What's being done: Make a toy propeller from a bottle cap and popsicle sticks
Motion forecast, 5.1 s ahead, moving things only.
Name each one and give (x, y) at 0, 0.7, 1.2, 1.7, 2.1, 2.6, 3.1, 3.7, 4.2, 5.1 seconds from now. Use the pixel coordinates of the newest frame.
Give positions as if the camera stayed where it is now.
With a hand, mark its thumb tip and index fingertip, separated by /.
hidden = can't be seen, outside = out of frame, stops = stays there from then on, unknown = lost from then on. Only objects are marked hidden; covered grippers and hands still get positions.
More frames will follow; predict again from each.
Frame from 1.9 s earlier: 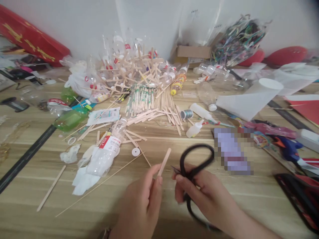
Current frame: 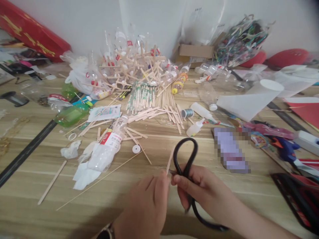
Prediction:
black scissors: (186, 183) (185, 186) (186, 178) (187, 184) (188, 179) (189, 185) (188, 191) (188, 183) (189, 191) (189, 180)
wooden popsicle stick: (167, 171) (166, 170) (164, 173) (170, 173) (166, 174) (171, 177) (167, 182) (168, 176) (170, 175) (163, 183)
left hand: (163, 181)/(168, 173) (164, 181)/(167, 170) (165, 179)/(167, 177) (160, 175)/(170, 171) (165, 176)/(171, 183) (165, 183)/(172, 190) (169, 180)/(170, 194) (162, 182)/(169, 186) (161, 183)/(172, 181) (167, 178)/(167, 189)
right hand: (173, 175)/(178, 196) (170, 170)/(173, 191) (179, 173)/(170, 181) (173, 179)/(180, 203) (180, 177)/(176, 190) (173, 185)/(186, 209) (191, 186)/(174, 181) (176, 182)/(179, 201) (170, 183)/(182, 212) (178, 177)/(178, 190)

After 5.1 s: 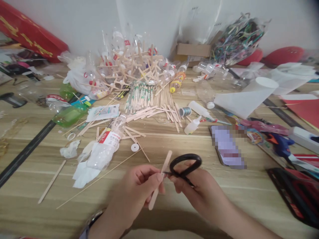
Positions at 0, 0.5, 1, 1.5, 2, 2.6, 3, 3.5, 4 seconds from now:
black scissors: (185, 175) (184, 185) (186, 186) (184, 182) (185, 182) (186, 183) (182, 173) (180, 174) (178, 179)
wooden popsicle stick: (161, 179) (161, 179) (162, 179) (161, 176) (162, 175) (163, 175) (161, 171) (161, 165) (160, 158)
left hand: (165, 174)/(165, 185) (166, 174)/(168, 182) (168, 175)/(169, 180) (162, 187)/(171, 191) (161, 191)/(170, 187) (158, 194)/(167, 178) (155, 183)/(163, 174) (158, 178)/(166, 173) (155, 173)/(161, 159)
right hand: (175, 173)/(175, 185) (185, 178)/(171, 178) (188, 185)/(173, 176) (189, 179)/(175, 170) (190, 180)/(174, 170) (186, 176)/(176, 176) (171, 172)/(178, 190) (181, 168)/(172, 165) (163, 162)/(171, 189)

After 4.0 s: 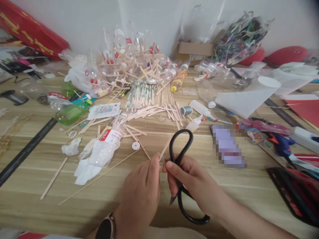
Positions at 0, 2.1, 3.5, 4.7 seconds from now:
black scissors: (179, 177) (183, 184) (180, 180) (180, 178)
wooden popsicle stick: (161, 156) (162, 165) stops
left hand: (156, 171)/(163, 157) (155, 165)/(155, 186) (160, 172)/(167, 170) (157, 176)/(162, 163)
right hand: (165, 160)/(172, 186) (178, 171)/(168, 171) (184, 171)/(171, 167) (167, 168)/(173, 191)

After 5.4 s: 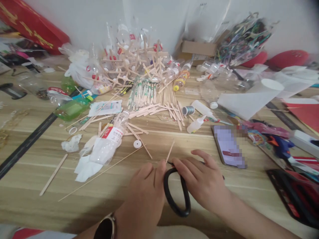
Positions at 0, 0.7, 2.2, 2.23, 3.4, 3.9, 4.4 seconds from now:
black scissors: (182, 175) (184, 181) (187, 181) (187, 180) (192, 180) (189, 182) (189, 183)
wooden popsicle stick: (166, 161) (166, 159) (166, 170) (166, 170) (166, 166) (167, 167) (169, 161)
left hand: (159, 172)/(165, 162) (159, 172)/(165, 159) (159, 179)/(168, 187) (159, 178)/(168, 186) (167, 169)/(168, 178) (162, 175)/(169, 173) (162, 173)/(167, 161)
right hand: (180, 165)/(170, 166) (167, 165)/(175, 194) (189, 172)/(177, 172) (187, 171)/(176, 173) (190, 170)/(177, 163) (187, 168)/(175, 171) (172, 166)/(175, 195)

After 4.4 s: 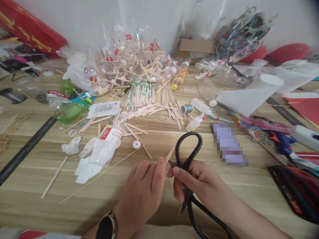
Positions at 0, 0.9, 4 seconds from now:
black scissors: (186, 182) (181, 167) (192, 166)
wooden popsicle stick: (166, 161) (163, 162) (183, 166)
left hand: (159, 173)/(164, 160) (156, 168)/(165, 163) (123, 161)/(131, 157)
right hand: (169, 165)/(174, 194) (174, 165)/(176, 180) (187, 168)/(184, 166)

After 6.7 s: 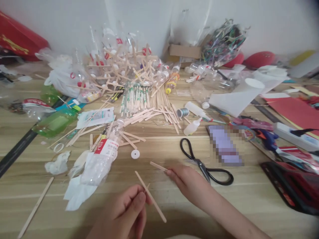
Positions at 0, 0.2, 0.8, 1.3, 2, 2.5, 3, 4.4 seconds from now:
black scissors: (202, 167) (202, 167) (202, 167) (197, 161) (180, 181) (173, 182) (172, 184) (168, 186)
wooden popsicle stick: (165, 170) (169, 166) (165, 186) (159, 182) (156, 182) (156, 180) (157, 179) (157, 176)
long skewer with popsicle stick blade: (147, 190) (143, 179) (97, 203) stops
left hand: (149, 187)/(147, 208) (145, 180)/(146, 195) (144, 181)/(148, 172) (157, 183)/(160, 199) (155, 184)/(162, 197) (154, 187)/(158, 203) (153, 188)/(157, 205) (145, 192)/(153, 190)
right hand: (167, 169)/(172, 181) (170, 168)/(176, 181) (171, 190)/(171, 201) (197, 163)/(199, 164) (174, 183)/(174, 182) (169, 187)/(172, 186) (169, 188)/(171, 190) (168, 183)/(166, 190)

